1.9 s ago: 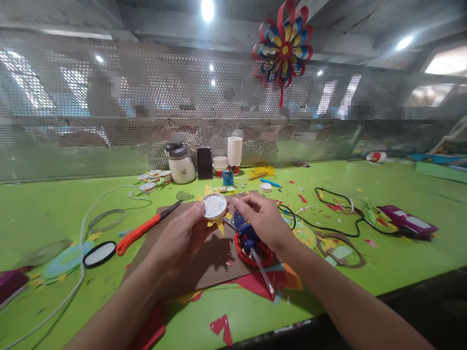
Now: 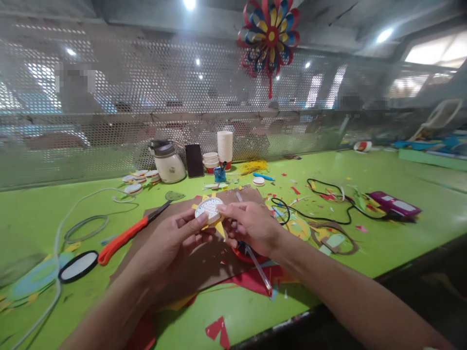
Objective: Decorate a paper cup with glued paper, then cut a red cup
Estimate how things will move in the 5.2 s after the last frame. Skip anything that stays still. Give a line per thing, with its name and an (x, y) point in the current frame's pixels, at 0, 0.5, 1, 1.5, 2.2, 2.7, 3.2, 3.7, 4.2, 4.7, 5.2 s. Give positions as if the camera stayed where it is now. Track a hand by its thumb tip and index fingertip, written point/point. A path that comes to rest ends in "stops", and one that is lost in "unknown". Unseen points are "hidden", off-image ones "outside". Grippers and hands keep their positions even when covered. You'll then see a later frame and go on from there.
short white paper cup with yellow paper decorations: (209, 212) (210, 211) (200, 204) (200, 206) (203, 213) (209, 217) (208, 219) (202, 219) (203, 216) (206, 219) (205, 221)
left hand: (213, 218)/(217, 207) (209, 216)/(213, 207) (202, 211)/(200, 198) (204, 216)/(200, 197) (207, 217)/(208, 209) (215, 221)/(216, 209) (212, 223)/(216, 210) (198, 223)/(202, 213) (199, 224)/(202, 207) (205, 225)/(203, 211) (210, 220)/(209, 213)
right hand: (215, 207)/(224, 222) (215, 206)/(223, 221) (203, 226)/(216, 234) (204, 232)/(215, 238) (223, 206)/(224, 215) (217, 208)/(223, 218) (213, 215)/(222, 222) (207, 238)/(208, 227) (216, 228)/(206, 215) (217, 224)/(208, 213) (213, 218)/(207, 211)

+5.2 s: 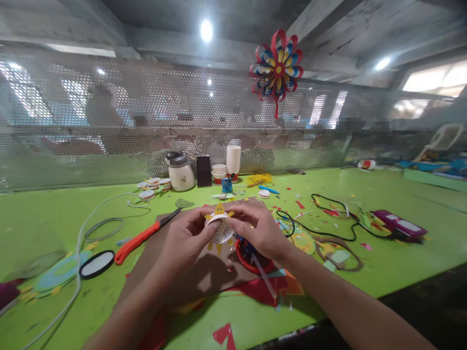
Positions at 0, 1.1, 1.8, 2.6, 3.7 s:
short white paper cup with yellow paper decorations: (220, 225) (236, 248) (227, 232) (222, 226) (222, 219)
left hand: (225, 224)/(223, 218) (245, 242)/(245, 237) (232, 228)/(233, 220) (223, 222)/(222, 219) (215, 215)/(221, 211)
right hand: (228, 222)/(221, 216) (229, 228)/(232, 234) (229, 223)/(229, 226) (230, 204)/(228, 225) (227, 214)/(229, 220)

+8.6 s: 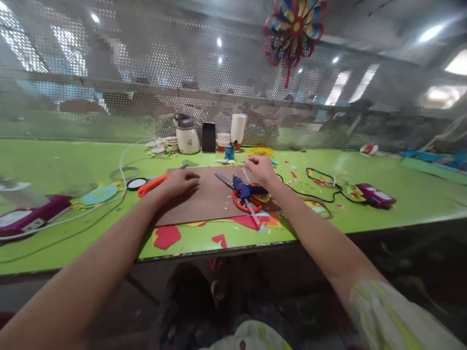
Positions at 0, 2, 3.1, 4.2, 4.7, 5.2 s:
red and white paper cup: hidden hidden (203, 140) (217, 153) (182, 145) (186, 157)

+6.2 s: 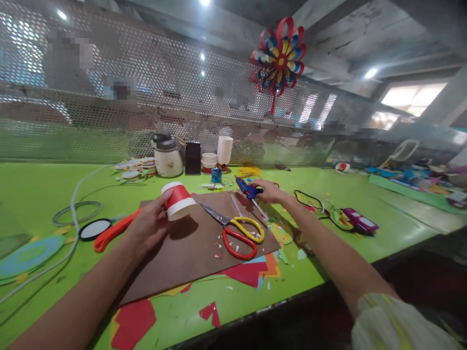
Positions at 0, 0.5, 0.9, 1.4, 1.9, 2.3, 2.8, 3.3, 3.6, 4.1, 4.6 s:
red and white paper cup: (178, 200) (178, 201) (173, 201) (172, 201) (159, 190) (160, 190) (151, 190) (167, 193) (173, 196) stops
scissors with red and yellow handles: (230, 226) (230, 226) (224, 227) (226, 205) (215, 216) (203, 207) (197, 215) (203, 214) (202, 210) (204, 216) (207, 221)
left hand: (175, 195)/(179, 193) (177, 197)/(180, 195) (168, 193)/(173, 193) (171, 194)/(170, 193) (147, 184)/(152, 178) (144, 184)/(152, 176) (136, 183)/(145, 173) (154, 187)/(165, 182) (160, 189)/(172, 184) (163, 192)/(173, 184) (164, 191)/(171, 183)
right hand: (253, 196)/(247, 188) (256, 198)/(248, 192) (236, 244)/(228, 225) (240, 224)/(226, 201) (227, 244)/(224, 231) (230, 241)/(220, 239) (227, 253)/(222, 255) (228, 248)/(215, 251) (227, 241)/(217, 246) (223, 248)/(214, 248) (217, 251)/(214, 251)

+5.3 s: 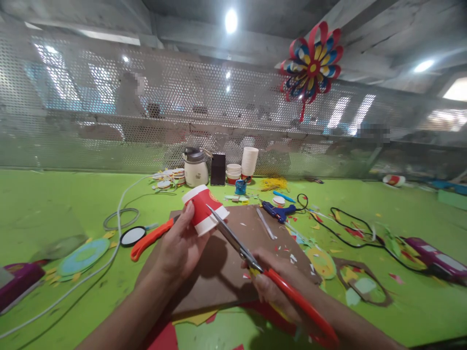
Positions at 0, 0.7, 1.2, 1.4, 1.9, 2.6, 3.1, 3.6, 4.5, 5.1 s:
red and white paper cup: (204, 210) (204, 210) (204, 210) (203, 210) (208, 212) (208, 213) (210, 214) (209, 214) (211, 221) (214, 222)
scissors with red and yellow handles: (255, 263) (253, 265) (252, 267) (248, 265) (251, 266) (251, 265) (254, 266) (251, 264) (258, 269) (270, 256)
left hand: (195, 204)/(203, 197) (194, 205)/(202, 197) (193, 206)/(202, 198) (191, 206)/(201, 197) (195, 209)/(207, 200) (196, 210)/(206, 202) (196, 209)/(204, 202) (197, 209)/(204, 201) (195, 206)/(202, 194) (199, 223)/(206, 202)

